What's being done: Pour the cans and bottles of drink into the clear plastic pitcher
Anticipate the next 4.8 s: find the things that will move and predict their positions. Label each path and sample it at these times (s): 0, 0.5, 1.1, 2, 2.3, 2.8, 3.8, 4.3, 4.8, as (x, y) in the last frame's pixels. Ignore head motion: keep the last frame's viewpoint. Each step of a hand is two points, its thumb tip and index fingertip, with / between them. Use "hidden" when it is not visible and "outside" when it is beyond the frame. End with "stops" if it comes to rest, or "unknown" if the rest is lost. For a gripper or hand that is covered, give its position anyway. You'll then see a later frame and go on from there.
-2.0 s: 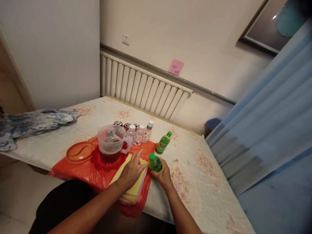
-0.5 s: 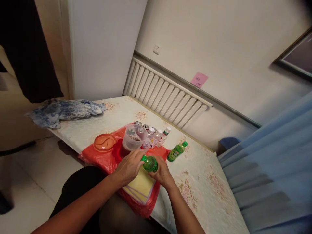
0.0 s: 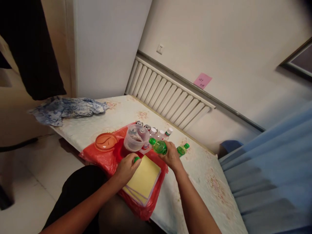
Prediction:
green tea bottle: (160, 147) (163, 134) (161, 129) (159, 128) (159, 135) (156, 166) (162, 176) (165, 153) (156, 146)
green bottle cap: (136, 159) (136, 168) (135, 168) (134, 167) (135, 163) (145, 158) (159, 168) (171, 142) (163, 137)
left hand: (139, 159)/(138, 161) (138, 169)/(138, 169) (136, 170)/(139, 167) (134, 169)/(136, 163) (136, 165)/(136, 161) (145, 161)/(146, 155) (155, 170)/(159, 161) (145, 174)/(145, 174) (145, 175)/(145, 177)
right hand: (160, 153)/(160, 142) (163, 135)/(160, 129) (158, 128)/(155, 126) (155, 129)/(152, 126) (157, 141)/(156, 131) (155, 175)/(155, 159) (159, 184)/(161, 168) (163, 155)/(166, 149) (153, 147)/(159, 141)

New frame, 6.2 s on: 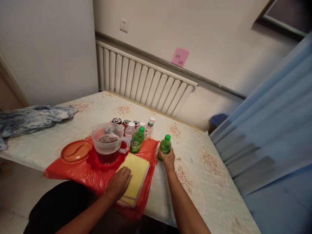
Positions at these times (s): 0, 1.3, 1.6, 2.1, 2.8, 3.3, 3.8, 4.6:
green tea bottle: (165, 148) (147, 143) (144, 131) (141, 127) (137, 124) (135, 124) (137, 129) (141, 165)
green bottle cap: (168, 138) (122, 176) (119, 180) (119, 181) (119, 180) (120, 180) (119, 180) (117, 165)
left hand: (131, 174)/(131, 174) (125, 176)/(124, 176) (123, 181)/(123, 180) (123, 181)/(123, 179) (123, 181)/(123, 179) (124, 181)/(123, 179) (123, 181)/(123, 180) (121, 168)/(122, 160)
right hand: (160, 150)/(165, 146) (151, 148)/(147, 137) (146, 136)/(142, 126) (143, 128)/(138, 122) (136, 127)/(131, 120) (133, 125)/(129, 121) (137, 133)/(133, 124) (144, 172)/(140, 160)

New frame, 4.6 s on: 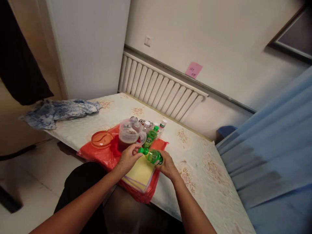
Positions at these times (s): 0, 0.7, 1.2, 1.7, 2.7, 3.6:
green tea bottle: (154, 157) (158, 162) (162, 164) (162, 165) (169, 152) (161, 136)
green bottle cap: (140, 150) (149, 155) (154, 157) (155, 157) (173, 142) (166, 128)
left hand: (141, 154)/(141, 148) (147, 158)/(148, 155) (151, 159)/(155, 156) (150, 161)/(157, 156) (150, 160)/(150, 158) (145, 166)/(147, 167)
right hand: (156, 163)/(154, 152) (159, 167)/(158, 157) (160, 170)/(160, 161) (160, 171)/(161, 162) (164, 157)/(167, 148) (158, 141)/(163, 135)

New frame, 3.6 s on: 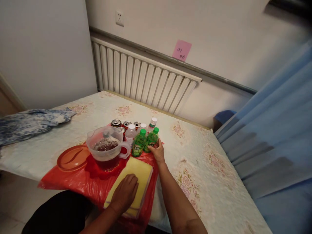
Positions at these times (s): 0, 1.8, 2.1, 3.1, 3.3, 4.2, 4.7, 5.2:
left hand: (136, 182)/(138, 182) (141, 170)/(141, 181) (140, 170)/(140, 181) (139, 171)/(140, 182) (139, 171)/(140, 182) (143, 179)/(142, 183) (143, 175)/(143, 175) (143, 175)/(142, 174)
right hand: (149, 146)/(155, 137) (172, 178)/(166, 190) (172, 177)/(166, 191) (171, 177)/(167, 191) (170, 177)/(166, 192) (165, 192)/(164, 193) (161, 184)/(162, 184) (146, 148)/(151, 144)

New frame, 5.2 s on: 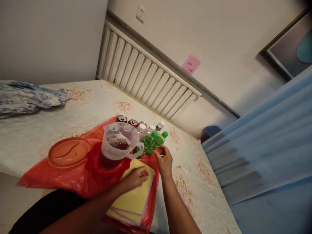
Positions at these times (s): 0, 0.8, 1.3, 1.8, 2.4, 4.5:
green tea bottle: (158, 141) (158, 142) (161, 153) (153, 170) (151, 175) (144, 184)
green bottle cap: (165, 134) (164, 134) (174, 143) (167, 157) (166, 161) hidden
left hand: (149, 178)/(147, 176) (148, 179)/(148, 177) (148, 175)/(147, 165) (148, 185)/(152, 166) (145, 190)/(152, 170) (133, 204)/(143, 177)
right hand: (156, 150)/(159, 147) (156, 142)/(161, 138) (163, 151)/(168, 145) (156, 170)/(161, 159) (166, 165)/(169, 156) (139, 173)/(140, 174)

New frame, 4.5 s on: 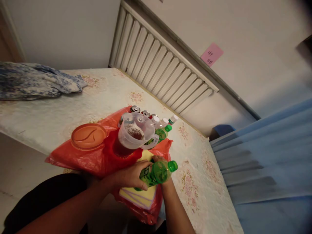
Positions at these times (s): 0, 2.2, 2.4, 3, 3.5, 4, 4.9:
green tea bottle: (156, 173) (143, 145) (143, 144) stops
clear plastic pitcher: (134, 135) hidden (188, 154) (181, 153) (179, 151) stops
left hand: (146, 189)/(155, 167) (137, 160)/(144, 144) (135, 158)/(143, 144) (133, 156)/(139, 143) stops

